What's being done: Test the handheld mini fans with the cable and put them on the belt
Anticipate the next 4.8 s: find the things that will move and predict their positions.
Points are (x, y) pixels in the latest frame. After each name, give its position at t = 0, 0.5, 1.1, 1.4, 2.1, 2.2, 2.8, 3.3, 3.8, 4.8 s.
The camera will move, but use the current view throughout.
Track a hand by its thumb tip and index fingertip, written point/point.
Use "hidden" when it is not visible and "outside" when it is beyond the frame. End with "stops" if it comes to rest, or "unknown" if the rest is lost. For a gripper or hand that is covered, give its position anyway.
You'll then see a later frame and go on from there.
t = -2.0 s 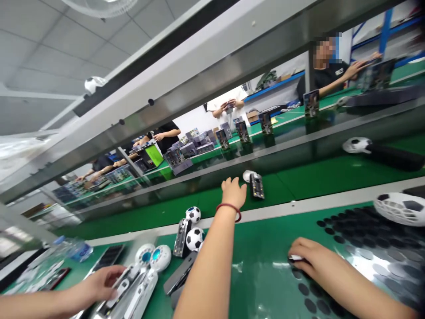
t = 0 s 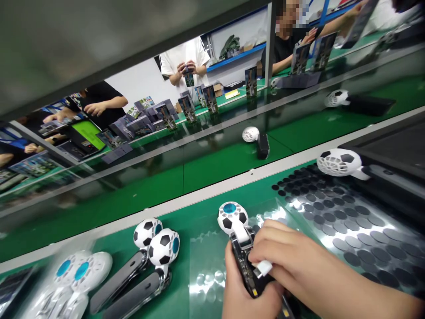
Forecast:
soccer-ball mini fan with black handle: (246, 254) (246, 256) (238, 266) (237, 265) (197, 150) (308, 92) stops
soccer-ball mini fan with black handle: (147, 280) (147, 280) (147, 280) (147, 280) (147, 280) (147, 280) (189, 280) (243, 261) (243, 258) (240, 275)
white charging cable: (264, 268) (268, 253) (256, 268) (257, 265) (261, 232) (263, 228) (270, 229) (265, 253) (260, 269) (279, 240)
left hand: (280, 275)/(244, 241) (282, 277)/(241, 237) (226, 264)/(234, 241) (237, 266)/(224, 238) (185, 147)/(182, 145) (165, 159)/(164, 155) (183, 280)/(197, 281) (272, 280)/(233, 248) (274, 280)/(238, 247) (241, 260)/(232, 248)
right hand: (266, 259)/(258, 276) (256, 255)/(247, 228) (254, 258)/(269, 290) (254, 257)/(262, 281) (263, 232)/(248, 227) (263, 227)/(249, 223) (256, 232)/(258, 243) (257, 251)/(256, 268) (271, 263)/(249, 273) (259, 237)/(269, 253)

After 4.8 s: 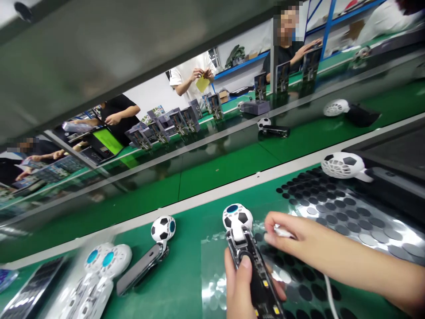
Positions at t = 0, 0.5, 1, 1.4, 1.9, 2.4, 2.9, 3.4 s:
soccer-ball mini fan with black handle: (248, 260) (247, 260) (251, 190) (253, 144) stops
soccer-ball mini fan with black handle: (149, 257) (149, 257) (149, 257) (149, 257) (157, 245) (253, 243) stops
white charging cable: (282, 232) (263, 255) (281, 203) (261, 239) (259, 236) (275, 224) (266, 245) (267, 254)
left hand: (248, 250)/(240, 243) (229, 249)/(246, 241) unknown
right hand: (265, 230)/(273, 244) (262, 249)/(274, 278) (275, 212)/(283, 232) (270, 237)/(253, 238) (267, 235)/(260, 238) (268, 225)/(269, 232) (271, 239)/(260, 251) (274, 243)/(258, 252)

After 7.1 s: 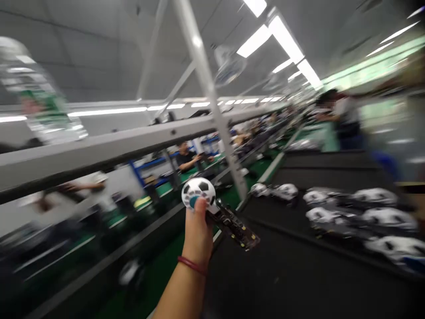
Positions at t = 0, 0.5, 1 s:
soccer-ball mini fan with black handle: (218, 213) hidden outside

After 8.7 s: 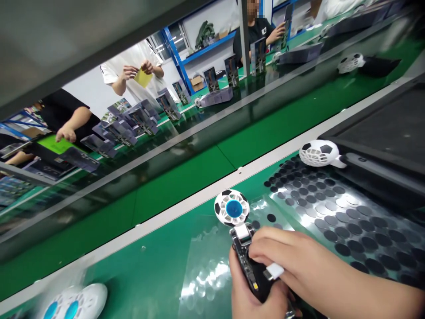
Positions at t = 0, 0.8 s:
white charging cable: (274, 271) (291, 259)
left hand: (283, 272)/(244, 243) (271, 270)/(238, 245)
right hand: (273, 258)/(250, 265) (263, 253)/(249, 256)

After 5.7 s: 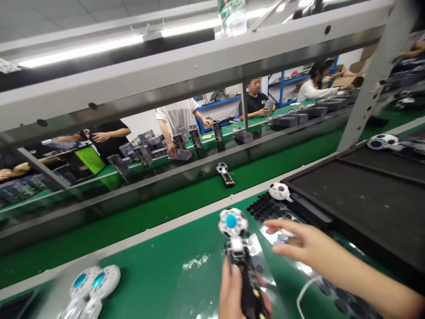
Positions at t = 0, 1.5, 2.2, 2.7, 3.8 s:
soccer-ball mini fan with black handle: (242, 261) (228, 266) (230, 267) (230, 268) (232, 280)
white charging cable: (284, 238) (235, 262) (238, 265) (248, 287) (250, 288)
left hand: (234, 264)/(244, 254) (216, 258)/(223, 256) (219, 259)/(224, 256) (217, 262)/(224, 258) (224, 277)/(235, 267)
right hand: (272, 245)/(264, 227) (237, 261)/(224, 264) (241, 264)/(230, 269) (242, 278)/(226, 266) (251, 287)/(254, 307)

